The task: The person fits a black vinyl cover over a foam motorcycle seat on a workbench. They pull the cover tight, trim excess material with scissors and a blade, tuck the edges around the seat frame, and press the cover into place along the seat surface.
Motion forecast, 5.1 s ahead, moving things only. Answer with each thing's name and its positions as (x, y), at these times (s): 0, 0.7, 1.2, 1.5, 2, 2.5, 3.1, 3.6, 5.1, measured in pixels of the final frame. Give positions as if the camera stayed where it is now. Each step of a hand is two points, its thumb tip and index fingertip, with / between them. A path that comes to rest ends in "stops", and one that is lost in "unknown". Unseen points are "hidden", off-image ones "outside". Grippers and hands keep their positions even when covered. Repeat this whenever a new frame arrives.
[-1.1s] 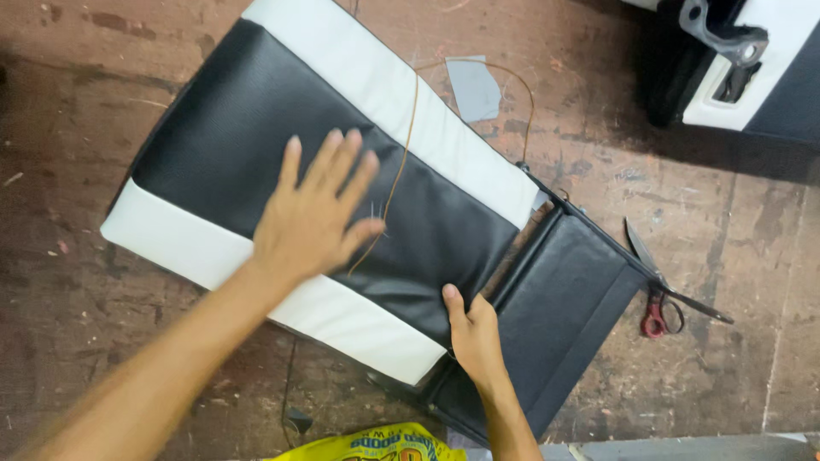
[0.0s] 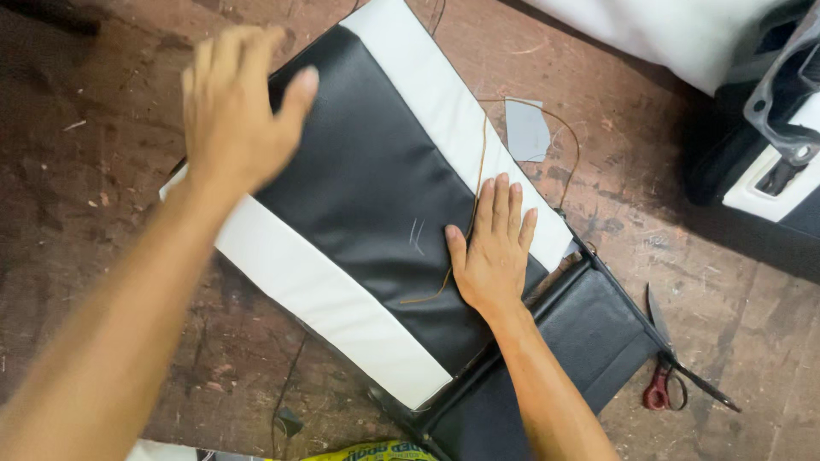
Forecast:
seat with black and white vinyl cover: (400, 230) (401, 220) (397, 224) (391, 224) (393, 234) (397, 236) (400, 236) (401, 232) (425, 229)
left hand: (327, 99)/(299, 56) (391, 77)/(352, 62) unknown
right hand: (450, 230)/(490, 184) (447, 230)/(501, 159) (433, 247)/(454, 187) (464, 237)/(471, 194) (410, 324)/(412, 271) (422, 328)/(434, 280) (458, 348)/(447, 359) (441, 344)/(439, 378) (537, 257)/(534, 265)

